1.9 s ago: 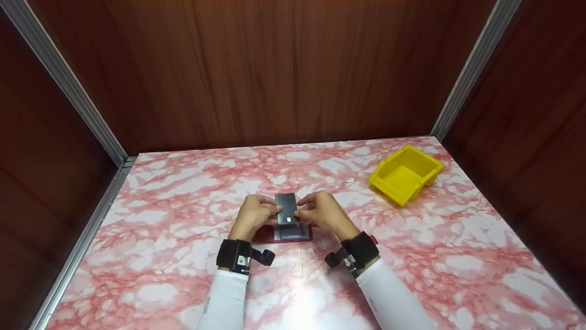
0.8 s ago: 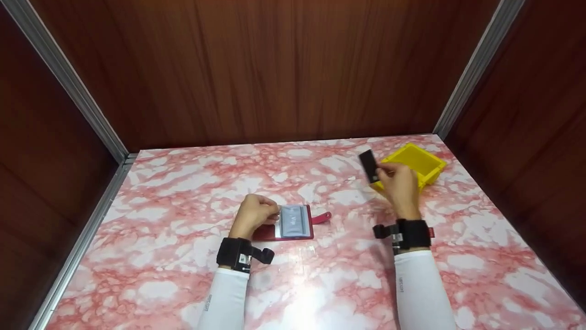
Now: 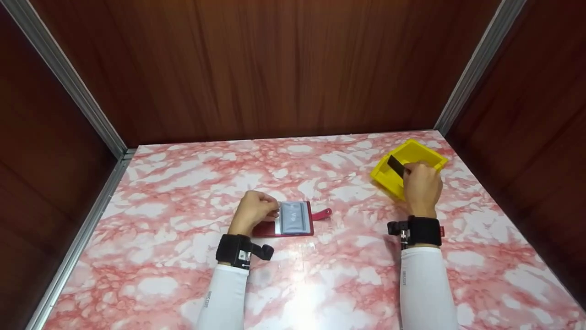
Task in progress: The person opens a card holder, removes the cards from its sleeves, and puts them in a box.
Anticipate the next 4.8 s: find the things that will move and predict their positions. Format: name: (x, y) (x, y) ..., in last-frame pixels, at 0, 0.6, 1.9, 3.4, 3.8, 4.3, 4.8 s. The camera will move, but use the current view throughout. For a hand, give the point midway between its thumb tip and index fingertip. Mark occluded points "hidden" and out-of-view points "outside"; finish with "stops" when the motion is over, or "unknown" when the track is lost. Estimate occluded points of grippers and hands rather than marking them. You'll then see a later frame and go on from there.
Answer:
black card with chip: (397, 167) (388, 176) hidden (393, 182) stops
left hand: (283, 202) (283, 202) (283, 203) (278, 213) stops
right hand: (411, 166) (400, 173) (360, 176) (304, 214) (301, 215) (293, 211) (286, 221)

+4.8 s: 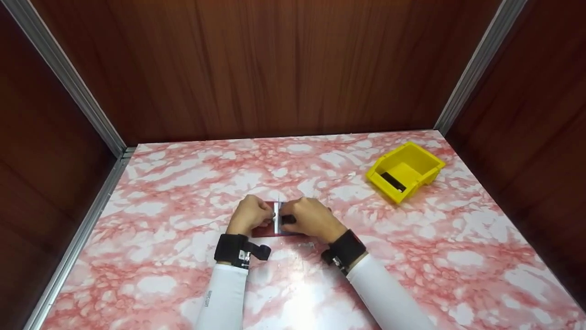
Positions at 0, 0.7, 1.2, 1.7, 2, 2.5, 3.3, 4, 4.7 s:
left hand: (277, 212) (265, 207) (266, 200) (281, 208) stops
right hand: (285, 220) (281, 227) (298, 203) (305, 210) (305, 213) stops

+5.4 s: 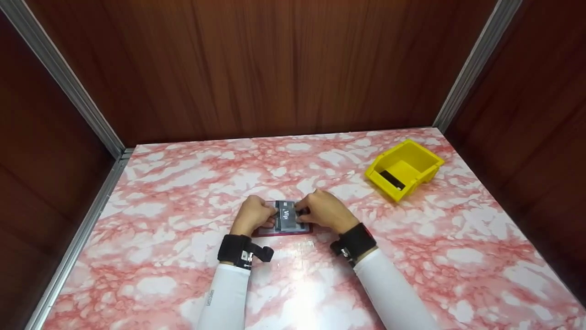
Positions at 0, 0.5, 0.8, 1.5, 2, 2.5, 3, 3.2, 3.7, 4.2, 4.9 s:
black VIP card: (286, 214) (286, 214) (286, 215) (283, 215) (283, 214) (282, 215) (282, 215) (281, 215) (280, 215) (279, 214) (274, 214)

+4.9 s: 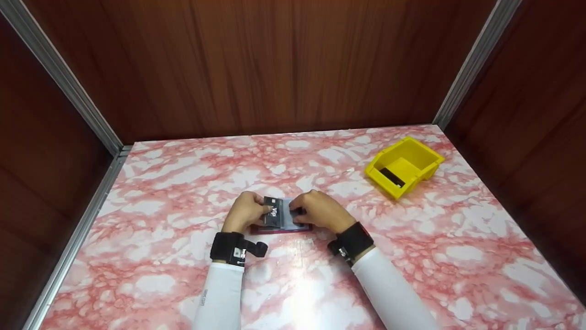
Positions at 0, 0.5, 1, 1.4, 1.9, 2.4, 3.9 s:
black VIP card: (273, 212) (270, 210) (272, 207) (276, 204) (286, 195) (287, 194) (395, 162)
left hand: (273, 205) (269, 202) (271, 199) (275, 196) (284, 189) (286, 189) (287, 193)
right hand: (296, 214) (295, 214) (295, 214) (296, 211) (298, 194) (300, 192) (408, 160)

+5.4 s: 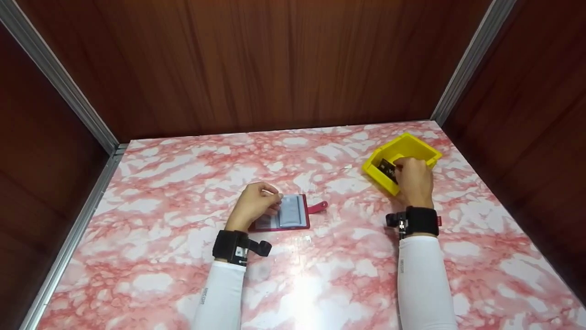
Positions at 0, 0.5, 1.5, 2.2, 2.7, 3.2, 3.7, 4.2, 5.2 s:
left hand: (285, 192) (285, 194) (277, 206) (275, 208) (274, 208) (273, 207) (263, 199) (258, 195) (275, 206)
right hand: (401, 162) (382, 156) (301, 204) (297, 208) (293, 211) (286, 203) (277, 217) (286, 208) (301, 207)

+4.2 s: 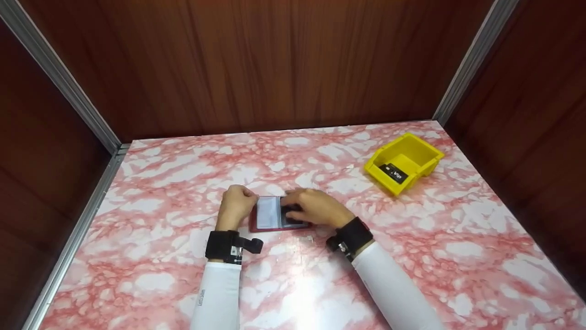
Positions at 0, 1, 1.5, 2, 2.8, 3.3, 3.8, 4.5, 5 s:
left hand: (260, 194) (277, 206) (279, 206) stops
right hand: (288, 208) (303, 207) (300, 207) (301, 207) (300, 207) (300, 207) (300, 208) (297, 209) (297, 212)

